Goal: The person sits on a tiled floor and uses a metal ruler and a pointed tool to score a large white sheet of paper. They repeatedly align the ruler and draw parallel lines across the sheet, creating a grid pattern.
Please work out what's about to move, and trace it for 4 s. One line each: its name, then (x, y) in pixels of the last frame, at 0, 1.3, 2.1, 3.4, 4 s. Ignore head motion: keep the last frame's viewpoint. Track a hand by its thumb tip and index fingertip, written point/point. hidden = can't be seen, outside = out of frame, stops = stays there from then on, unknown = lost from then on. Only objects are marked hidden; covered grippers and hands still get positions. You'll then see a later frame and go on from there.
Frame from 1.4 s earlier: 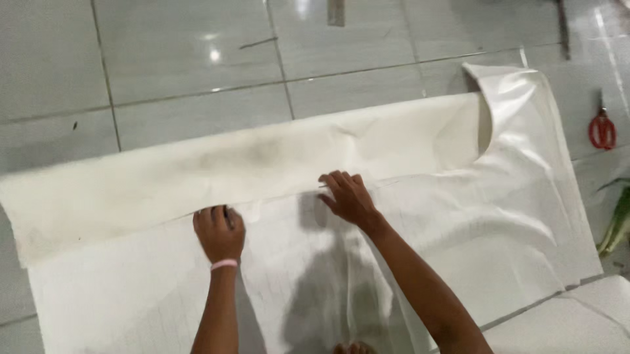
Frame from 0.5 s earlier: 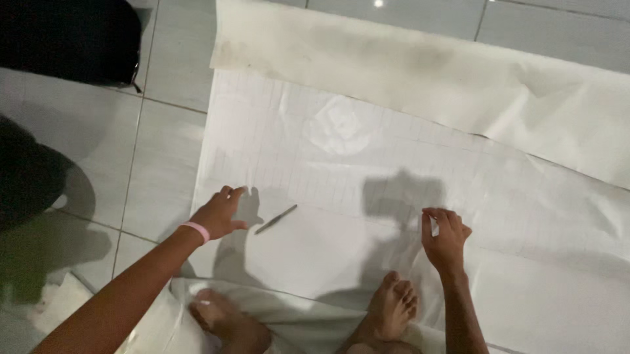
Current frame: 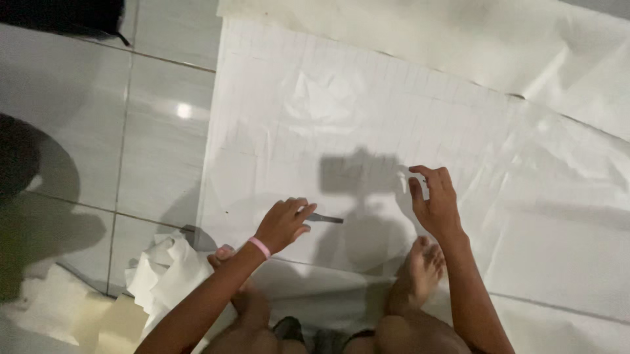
flat gray metal ruler template: (317, 217) (279, 194) (279, 194) (216, 178) (215, 178)
left hand: (306, 227)/(311, 208) (223, 205)/(210, 177) (246, 209)/(241, 187) (239, 204)/(242, 172) (241, 206)/(244, 174)
right hand: (411, 181)/(413, 170) (384, 171)/(367, 176) (306, 215)/(319, 198) (243, 206)/(258, 173) (241, 206)/(254, 175)

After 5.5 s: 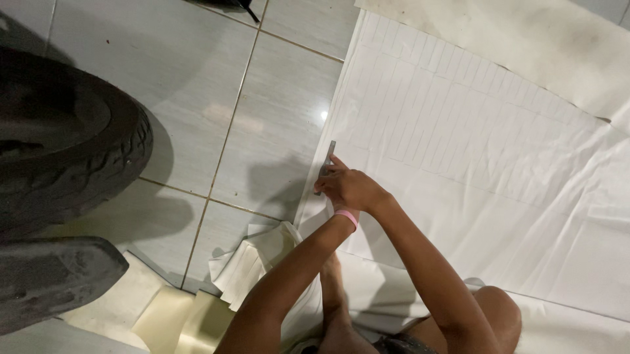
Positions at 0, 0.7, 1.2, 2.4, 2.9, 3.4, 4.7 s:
flat gray metal ruler template: (325, 167) (327, 163) (325, 172) (338, 178) stops
thin pointed marking tool: hidden (340, 146) (319, 214) (362, 181) (368, 186) hidden (334, 215)
left hand: (336, 179)/(331, 156) (323, 176)/(329, 163) (317, 192)/(327, 162) (330, 201)/(344, 169) (329, 202)/(343, 170) (347, 191)/(353, 173) (332, 197)/(342, 170)
right hand: (327, 193)/(318, 192) (352, 152)/(345, 146) (336, 221)/(319, 213) (378, 190)/(370, 184) (383, 192)/(375, 188) (359, 175)/(353, 169) (345, 226)/(337, 219)

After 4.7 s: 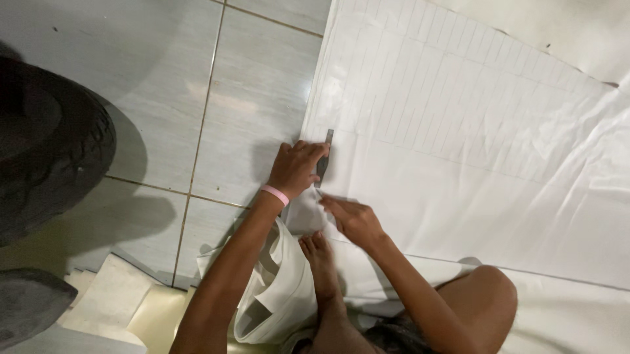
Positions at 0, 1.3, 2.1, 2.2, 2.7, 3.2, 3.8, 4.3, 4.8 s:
flat gray metal ruler template: (324, 158) (337, 161) (340, 150) (337, 159) (337, 159) (339, 154) (337, 160) (337, 159) (349, 164)
thin pointed marking tool: (321, 197) (361, 170) (361, 140) (360, 140) (356, 137) (352, 135) (336, 194) (346, 169) (367, 164)
left hand: (318, 178)/(327, 149) (329, 184)/(340, 153) (339, 171)/(347, 153) (349, 166)/(355, 147) (333, 179)/(353, 158) (335, 164)/(341, 152) (331, 180)/(341, 151) (331, 178)/(341, 148) (340, 184)/(350, 155)
right hand: (333, 208)/(323, 201) (381, 175)/(373, 171) (382, 149)/(372, 143) (349, 170)/(343, 171) (354, 153)/(348, 149) (369, 143)/(358, 136) (350, 204)/(341, 198) (356, 176)/(350, 169) (382, 172)/(375, 165)

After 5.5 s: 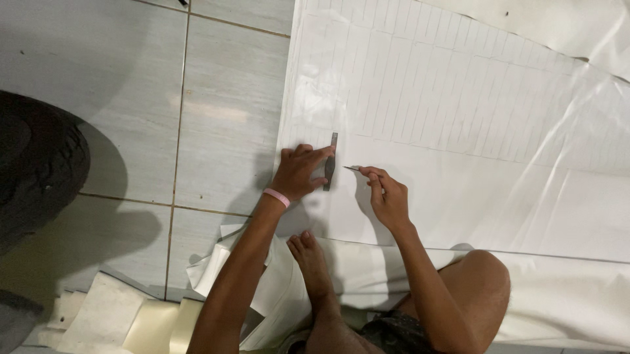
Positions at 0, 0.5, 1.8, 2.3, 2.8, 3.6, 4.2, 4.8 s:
flat gray metal ruler template: (331, 162) (331, 161) (331, 165) (330, 164) (332, 165) (342, 166) (342, 156) (342, 165)
thin pointed marking tool: (355, 168) hidden (330, 200) (338, 187) (348, 166) (368, 173) (355, 154) hidden
left hand: (326, 184)/(334, 150) (355, 165)/(341, 145) (327, 188)/(333, 155) (328, 186)/(333, 154) (327, 188)/(335, 153) (337, 190)/(346, 156) (347, 184)/(355, 160) (336, 182)/(354, 159)
right hand: (372, 173)/(364, 168) (336, 176)/(331, 174) (344, 210)/(333, 201) (354, 197)/(344, 189) (365, 176)/(356, 166) (385, 179)/(378, 173) (369, 162)/(358, 159) (358, 153)/(351, 147)

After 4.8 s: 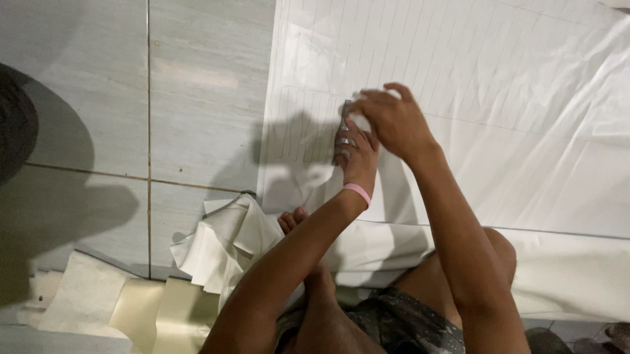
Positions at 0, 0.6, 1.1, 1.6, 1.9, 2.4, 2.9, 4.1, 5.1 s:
thin pointed marking tool: hidden hidden (349, 162) (350, 154) (352, 142) (378, 139) (381, 142) hidden (351, 171)
left hand: (334, 151)/(355, 126) (334, 155)/(343, 123) (335, 155)/(343, 122) (335, 154)/(343, 123) (335, 155)/(343, 122) (345, 160)/(359, 124) (347, 162)/(359, 125) (346, 153)/(369, 126) (346, 155)/(356, 125)
right hand: (360, 118)/(352, 113) (364, 141)/(356, 126) (366, 174)/(354, 165) (367, 163)/(358, 155) (365, 151)/(358, 143) (399, 146)/(389, 141) (402, 148)/(393, 143) (377, 108)/(371, 101) (368, 180)/(357, 173)

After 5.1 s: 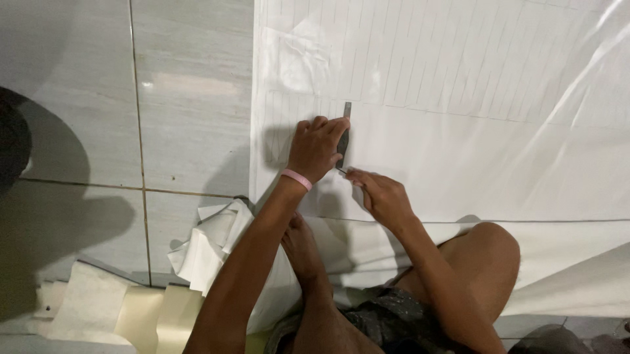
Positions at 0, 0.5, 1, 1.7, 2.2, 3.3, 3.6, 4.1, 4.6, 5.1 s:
flat gray metal ruler template: (345, 137) (344, 135) (357, 138) (356, 136) (354, 133) (354, 136) (353, 136) (352, 133) (365, 135) (366, 134)
thin pointed marking tool: (344, 172) (354, 143) (389, 142) (391, 145) hidden (357, 168) (354, 170) (362, 140) (394, 146) (393, 147)
left hand: (339, 156)/(346, 125) (339, 155)/(344, 125) (353, 163)/(359, 129) (353, 162)/(360, 124) (373, 150)/(370, 125) (350, 157)/(357, 123) (349, 156)/(356, 124) (348, 154)/(354, 121) (361, 159)/(369, 121) (362, 159)/(369, 121)
right hand: (361, 180)/(350, 174) (368, 151)/(360, 142) (409, 149)/(400, 143) (410, 151)/(402, 146) (361, 157)/(356, 160) (364, 179)/(359, 176) (369, 176)/(361, 171) (379, 150)/(370, 138) (415, 151)/(405, 146) (411, 151)/(403, 146)

